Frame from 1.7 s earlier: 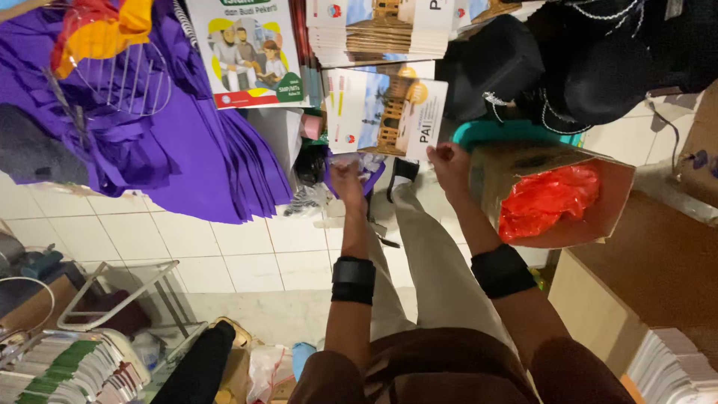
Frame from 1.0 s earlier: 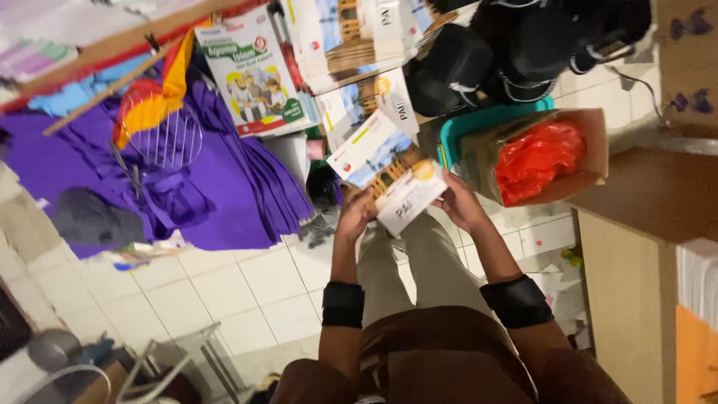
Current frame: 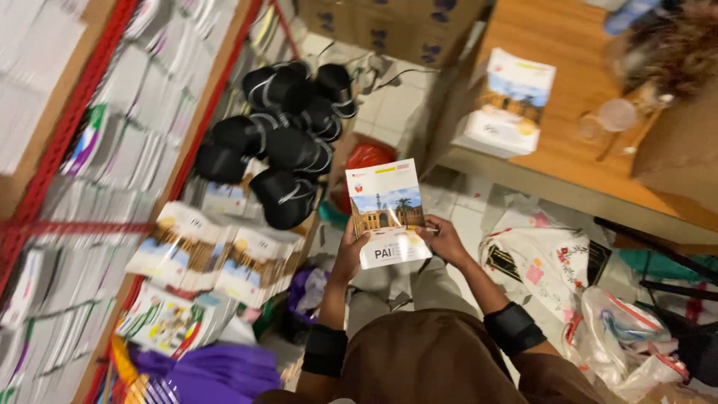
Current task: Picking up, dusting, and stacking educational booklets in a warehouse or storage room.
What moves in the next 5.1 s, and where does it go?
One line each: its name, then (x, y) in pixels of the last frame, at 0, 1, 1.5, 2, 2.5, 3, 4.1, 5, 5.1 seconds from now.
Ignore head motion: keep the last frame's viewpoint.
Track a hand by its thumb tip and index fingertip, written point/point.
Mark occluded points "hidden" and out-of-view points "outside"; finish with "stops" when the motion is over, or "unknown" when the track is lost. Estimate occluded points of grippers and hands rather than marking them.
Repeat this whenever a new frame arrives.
white PAI booklet with building photo: (387, 213) (523, 133) (509, 132) (508, 102) (496, 103) (497, 96) (511, 105) (523, 106) (523, 103)
brown feather duster: (678, 58) (678, 58) (674, 68) (552, 110) (611, 76) (509, 125) (662, 73) (661, 94) (661, 94)
left hand: (369, 232)/(360, 210) (499, 151)/(485, 127) (484, 148)/(470, 126) (477, 111)/(474, 93) (465, 111)/(464, 92) (467, 105)/(467, 88) (486, 117)/(472, 99) (491, 123)/(482, 104) (489, 119)/(483, 97)
right hand: (416, 229)/(413, 221) (623, 144)/(632, 138) (653, 139)/(643, 136) (631, 171)/(611, 184) (622, 162)/(606, 169) (584, 180)/(573, 187) (642, 137)/(633, 137) (558, 128)/(543, 129) (560, 123)/(545, 126)

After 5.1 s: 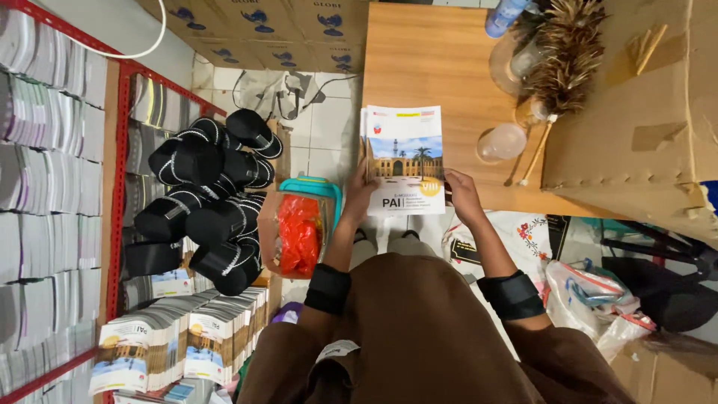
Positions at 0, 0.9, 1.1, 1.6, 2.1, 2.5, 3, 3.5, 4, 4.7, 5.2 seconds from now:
white PAI booklet with building photo: (405, 160) (393, 161) (392, 161) (396, 163) (404, 144) stops
left hand: (379, 180)/(369, 155) (364, 169)/(360, 154) (363, 173)/(358, 151) (362, 177)/(357, 147) (351, 225)/(354, 219) (323, 261)/(323, 257) (312, 329)/(314, 326) (277, 374)/(277, 368) (251, 400)/(249, 397) (249, 372)/(250, 369) (230, 362)/(231, 369)
right hand: (447, 172)/(435, 175) (419, 176)/(424, 164) (418, 177)/(423, 163) (422, 180)/(428, 169) (418, 183)/(420, 189) (395, 215)/(399, 224) (378, 245)/(383, 252) (321, 289)/(329, 293) (239, 350)/(243, 351) (224, 321)/(225, 320) (237, 305)/(231, 297)

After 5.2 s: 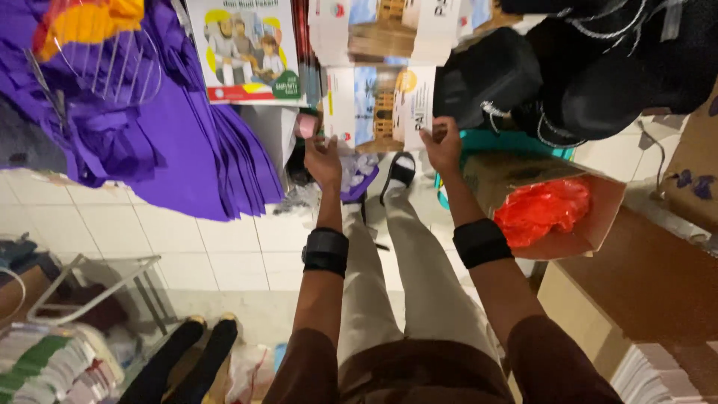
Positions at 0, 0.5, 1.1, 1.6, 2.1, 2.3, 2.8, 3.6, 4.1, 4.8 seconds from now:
white PAI booklet with building photo: (378, 108) (378, 118) (369, 200) (386, 284) (541, 361) outside outside outside outside outside
left hand: (335, 137)/(323, 140) (332, 146)/(316, 145) (346, 198)/(348, 185) (342, 251)/(351, 237) (489, 302)/(490, 279) (550, 348)/(565, 320) outside (672, 399)/(686, 387) outside outside
right hand: (421, 131)/(434, 123) (419, 143)/(432, 129) (393, 230)/(388, 217) (429, 290)/(434, 268) (535, 387)/(543, 384) outside outside outside outside outside

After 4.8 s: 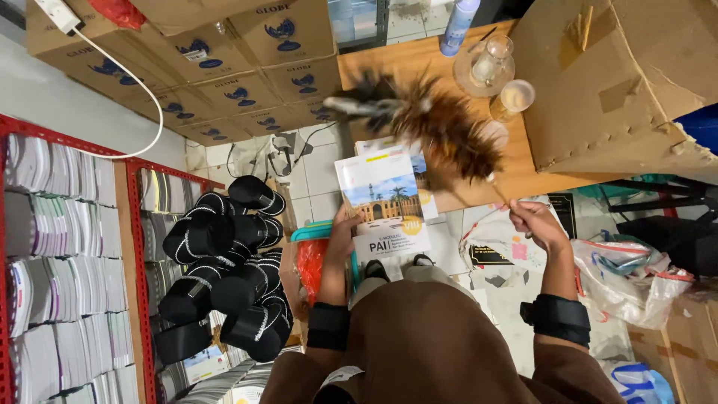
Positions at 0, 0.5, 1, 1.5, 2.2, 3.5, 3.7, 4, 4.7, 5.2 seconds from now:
white PAI booklet with building photo: (384, 204) (383, 208) (391, 207) (400, 202) (405, 189) (396, 180) (398, 178) (407, 177) stops
brown feather duster: (440, 127) (433, 151) (524, 62) (510, 64) (521, 67) (521, 67) (521, 67) (521, 67) (521, 67) hidden
left hand: (363, 213)/(361, 195) (362, 215)/(358, 196) (374, 219)/(366, 203) (385, 215)/(375, 194) (387, 199)/(384, 188) (371, 190)/(362, 176) (373, 187)/(362, 173) (368, 218)/(360, 212) (330, 365)/(331, 358) outside
right hand: (514, 198)/(509, 212) (510, 208)/(510, 222) (532, 146)/(523, 146) (522, 137)/(528, 132) (435, 191)/(431, 187) (423, 182)/(426, 166) (423, 180)/(426, 167) (441, 179)/(440, 171) (346, 270)/(345, 270) (316, 373)/(315, 370)

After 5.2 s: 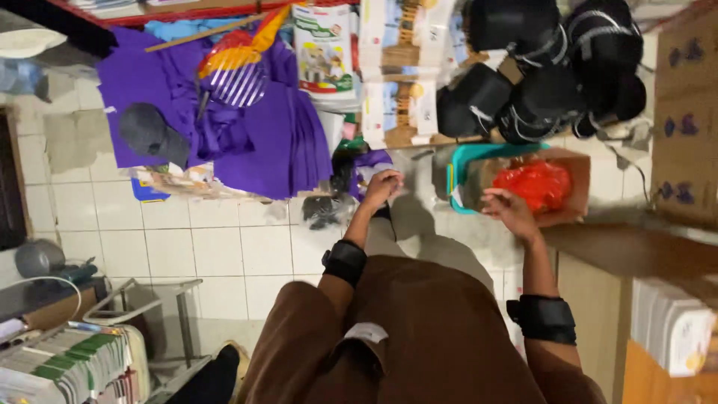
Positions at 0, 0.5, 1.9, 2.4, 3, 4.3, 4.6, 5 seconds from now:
white PAI booklet with building photo: (401, 109) (401, 109) (399, 112) (402, 113) (429, 149) (667, 371) (694, 403) (709, 396)
left hand: (398, 178)/(402, 176) (382, 147)/(383, 145) (364, 142)/(357, 147) (389, 134)/(393, 138) (409, 142)/(410, 144) (646, 347)/(661, 323) (670, 381)/(692, 362) (682, 368)/(706, 349)
right hand: (491, 196)/(484, 192) (441, 121)/(438, 121) (425, 124)/(436, 108) (427, 131)/(453, 118) (458, 140)/(447, 141) (662, 393)/(651, 389) outside outside

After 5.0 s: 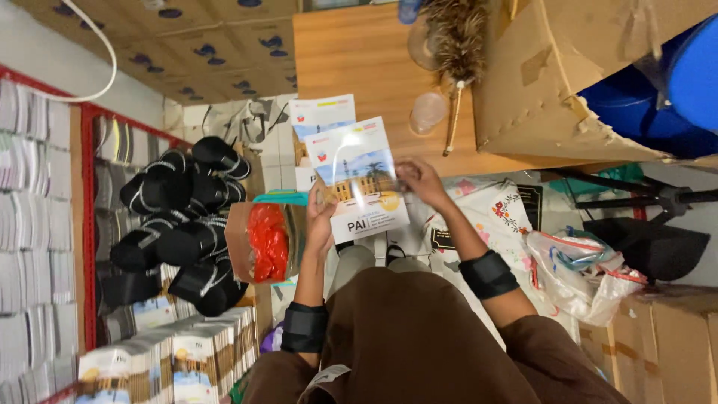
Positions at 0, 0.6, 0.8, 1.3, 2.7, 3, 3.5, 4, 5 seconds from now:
white PAI booklet with building photo: (357, 180) (325, 161) (326, 156) (321, 145) (338, 144) (336, 146) (336, 149) (332, 145) (324, 142)
brown feather duster: (458, 42) (457, 26) (463, 28) (442, 25) (472, 19) (465, 29) (462, 39) stops
left hand: (337, 201)/(322, 179) (301, 175)/(292, 153) (302, 169)/(295, 148) (296, 160)/(291, 139) (315, 161)/(307, 138) (313, 164)/(303, 144) (314, 165)/(304, 148) (307, 161)/(300, 140) (296, 150)/(292, 130)
right hand: (399, 170)/(396, 166) (450, 124)/(467, 112) (455, 121)/(463, 110) (466, 123)/(453, 130) (478, 123)/(468, 122) (460, 117)/(456, 115) (461, 122)/(452, 123) (397, 125)/(396, 122) (354, 154)/(359, 136)

